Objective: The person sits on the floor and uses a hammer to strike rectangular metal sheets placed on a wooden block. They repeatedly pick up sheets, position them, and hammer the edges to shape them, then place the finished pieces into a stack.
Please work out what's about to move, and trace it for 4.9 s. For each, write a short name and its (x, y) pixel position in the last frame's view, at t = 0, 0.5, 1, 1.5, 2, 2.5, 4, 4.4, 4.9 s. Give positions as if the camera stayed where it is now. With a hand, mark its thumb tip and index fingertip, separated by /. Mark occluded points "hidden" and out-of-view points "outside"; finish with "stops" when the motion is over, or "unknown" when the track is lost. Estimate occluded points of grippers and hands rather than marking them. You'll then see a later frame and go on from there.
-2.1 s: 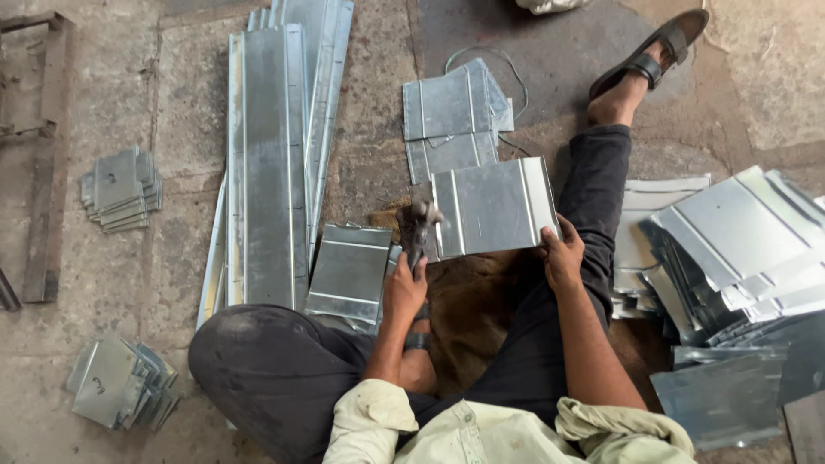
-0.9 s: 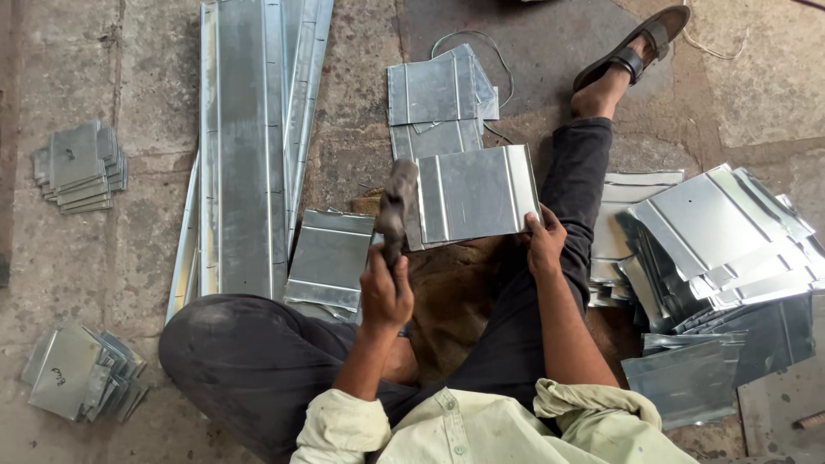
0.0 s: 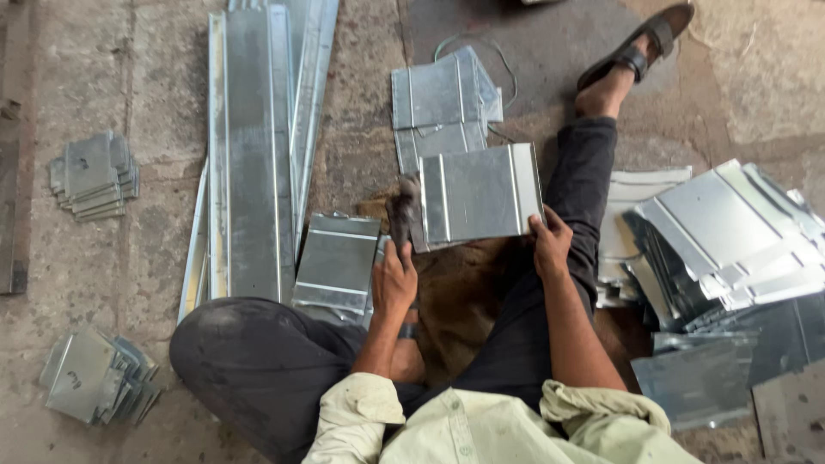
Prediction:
ball-peen hammer: (401, 223) (420, 231) (417, 232) (405, 209) (392, 195) (371, 175) (403, 212) (408, 229) (412, 230)
ribbed rectangular metal sheet: (480, 193) (486, 201) (484, 203) (484, 201) (482, 206) (486, 209) (479, 200) stops
left hand: (408, 244)/(399, 248) (419, 249)/(409, 256) (415, 250)/(406, 251) (411, 232)/(404, 231) (402, 233)/(397, 231) (385, 213)/(382, 214) (406, 237)/(400, 243) (413, 254)/(405, 259) (414, 258)/(410, 257)

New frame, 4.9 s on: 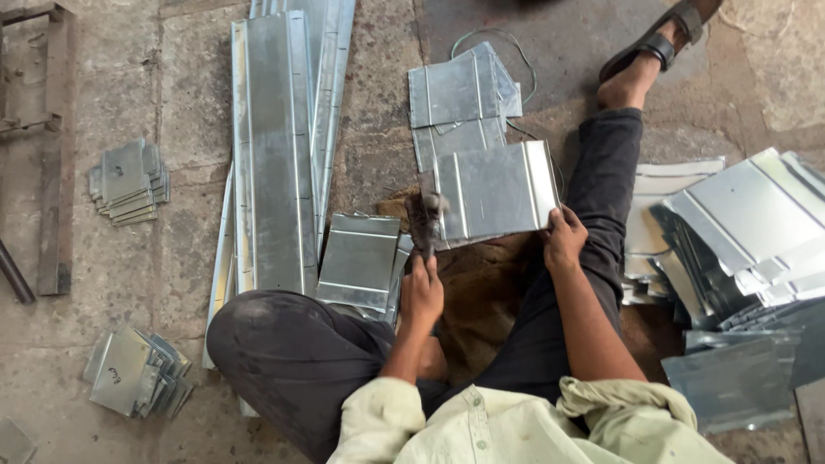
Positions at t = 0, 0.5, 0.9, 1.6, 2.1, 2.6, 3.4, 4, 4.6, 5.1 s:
ball-peen hammer: (427, 229) (436, 241) (426, 243) (409, 201) (391, 204) (396, 222) (410, 223) (416, 227) (435, 230) (440, 239)
ribbed rectangular metal sheet: (496, 192) (494, 188) (495, 192) (490, 199) (480, 219) (480, 219) (479, 237) (496, 198) (510, 188) (513, 187)
left hand: (429, 258)/(425, 256) (433, 269)/(430, 269) (433, 272)/(427, 275) (413, 220)/(409, 228) (396, 228)/(402, 239) (399, 246)/(407, 259) (413, 248)/(413, 253) (417, 251)/(415, 257) (434, 256)/(423, 253) (440, 263)/(432, 269)
right hand: (556, 210)/(555, 204) (554, 204)/(553, 199) (556, 207)/(555, 202) (551, 212)/(549, 206) (534, 147)/(538, 122) (449, 310)/(448, 317) (544, 225)/(541, 229) (546, 215)/(554, 201) (562, 212)/(562, 205) (567, 209)/(564, 204)

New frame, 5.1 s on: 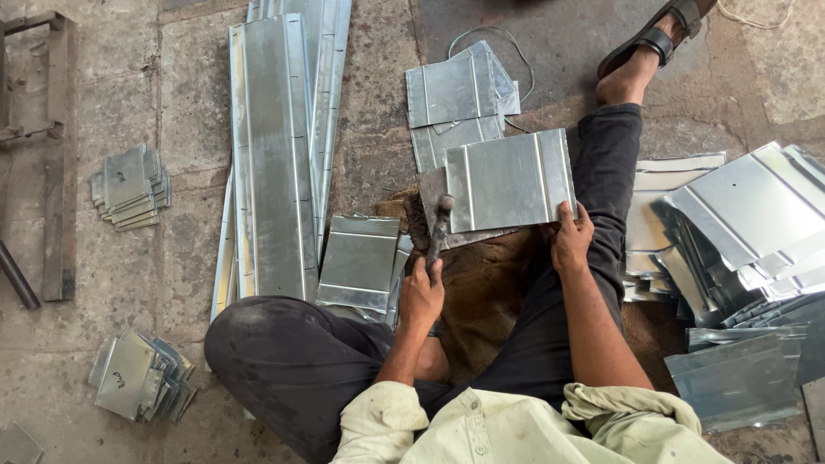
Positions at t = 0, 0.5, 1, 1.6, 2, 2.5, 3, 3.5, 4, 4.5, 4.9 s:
ball-peen hammer: (438, 235) (442, 245) (420, 240) (444, 229) (445, 232) (432, 242) (446, 234) (435, 220) (407, 190) (418, 196) (432, 210)
left hand: (438, 259)/(431, 265) (439, 267)/(431, 273) (424, 267)/(422, 272) (441, 263)/(433, 262) (439, 258)/(432, 263) (428, 264)/(421, 268) (441, 259)/(433, 263) (430, 257)/(426, 248) (416, 242)/(410, 233) (422, 246)/(417, 242) (432, 226)/(421, 225)
right hand: (566, 202)/(563, 197) (566, 199)/(565, 192) (573, 200)/(568, 195) (571, 199)/(567, 193) (568, 201)/(569, 194) (572, 202)/(571, 197) (570, 205)/(574, 201) (576, 203)/(574, 198) (575, 203)/(572, 199) (580, 209)/(576, 204) (576, 212)/(577, 207)

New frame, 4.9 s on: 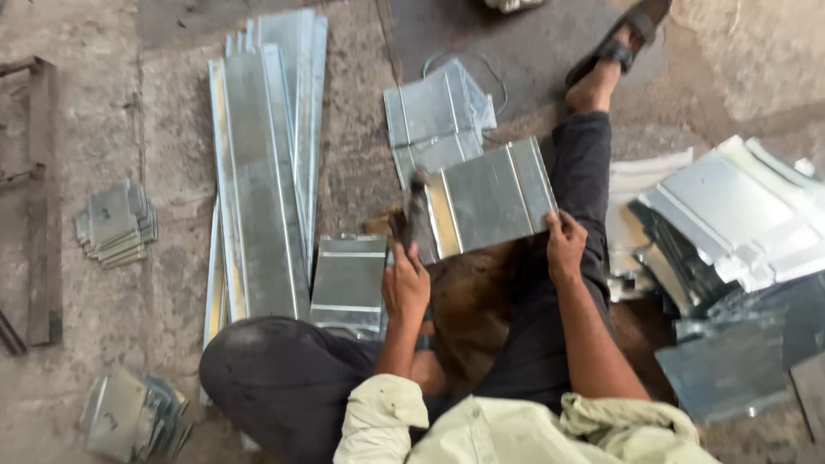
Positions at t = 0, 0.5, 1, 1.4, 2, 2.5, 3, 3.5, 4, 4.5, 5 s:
ball-peen hammer: (411, 219) (415, 221) (420, 225) (406, 203) (414, 192) (386, 196) (466, 240) (499, 239) (506, 229) (504, 247) (510, 239)
ribbed rectangular metal sheet: (490, 198) (494, 199) (494, 201) (500, 202) (501, 199) (494, 192) (469, 204) (461, 197) (443, 195) (430, 196) (446, 177)
left hand: (412, 235)/(401, 234) (416, 243)/(402, 240) (417, 251)/(411, 260) (406, 238)/(403, 234) (413, 230)/(408, 225) (390, 234)/(393, 238) (460, 264)/(456, 270) (419, 192)/(399, 176) (415, 216)/(394, 220) (410, 205)/(391, 206) (427, 192)/(398, 193)
right hand: (552, 214)/(552, 209) (556, 213)/(555, 208) (558, 214)/(553, 211) (564, 213)/(557, 211) (566, 212)/(558, 210) (556, 205)/(550, 203) (499, 250)/(498, 249) (492, 258)/(496, 259) (506, 247)/(505, 250) (503, 261)/(506, 274) (508, 254)/(507, 268)

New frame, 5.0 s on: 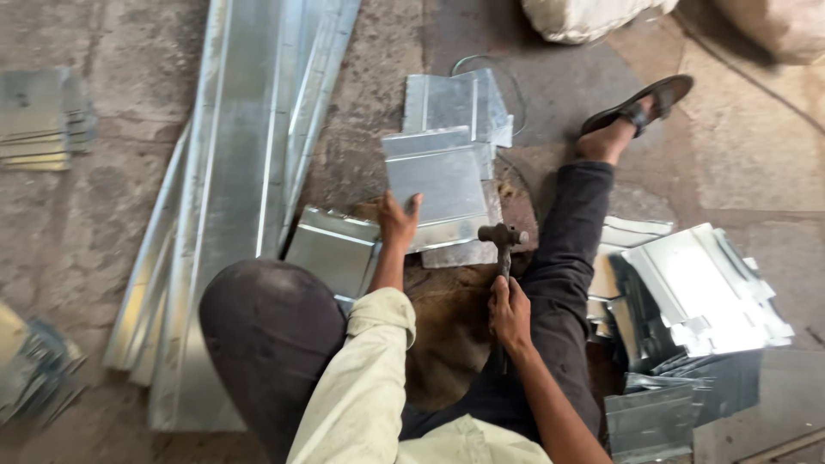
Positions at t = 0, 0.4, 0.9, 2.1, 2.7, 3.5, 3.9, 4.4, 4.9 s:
ball-peen hammer: (504, 264) (698, 370) (714, 273) (560, 239) (504, 254) (613, 254) (482, 271) (625, 369) (598, 291)
ribbed rectangular metal sheet: (436, 188) (436, 184) (430, 183) (445, 193) (446, 195) (453, 196) (447, 198) stops
left hand: (422, 197)/(389, 188) (420, 195)/(394, 189) (416, 192)/(389, 188) (428, 197)/(398, 191) stops
right hand: (502, 277)/(492, 290) (668, 374)/(629, 320) (667, 291)/(636, 280) (546, 271)/(530, 276) (501, 284)/(493, 295) (582, 300)/(565, 295) (480, 295)/(488, 301) (546, 322)/(541, 300) (563, 332)/(539, 315)

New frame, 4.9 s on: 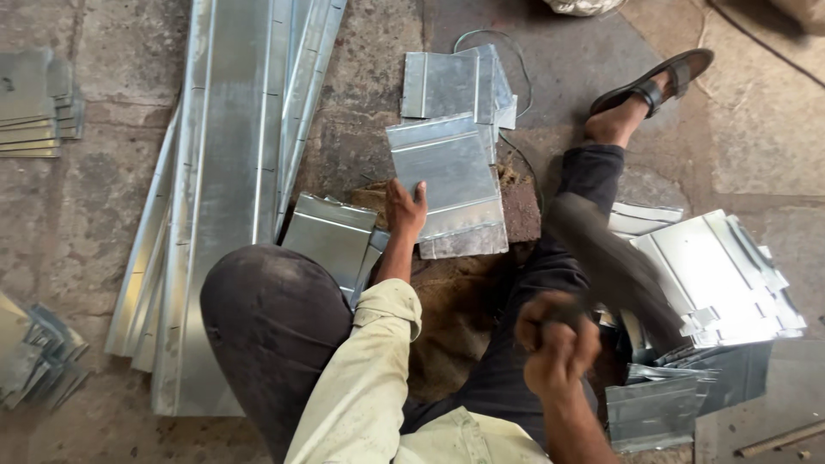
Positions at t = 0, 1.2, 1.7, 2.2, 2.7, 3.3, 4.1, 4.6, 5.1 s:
ball-peen hammer: (596, 286) (479, 256) (478, 254) (505, 232) (532, 228) (527, 247) (527, 253) (526, 253) (635, 292)
ribbed rectangular metal sheet: (443, 175) (449, 173) (441, 179) (434, 170) (430, 178) (426, 199) (436, 184) (412, 176) (410, 174)
left hand: (425, 183)/(394, 177) (406, 182)/(404, 180) (422, 185)/(400, 184) (416, 183)/(392, 177) (408, 188)/(387, 182) (410, 203)/(376, 197) (456, 155)/(445, 123) (427, 178)/(425, 164) (442, 182)/(439, 158)
right hand: (558, 328)/(534, 310) (476, 286)/(477, 296) (488, 277)/(489, 282) (511, 246)/(509, 263) (526, 255)/(515, 268) (523, 257)/(510, 271) (524, 264)/(510, 282) (523, 267)/(511, 284) (590, 302)/(561, 273)

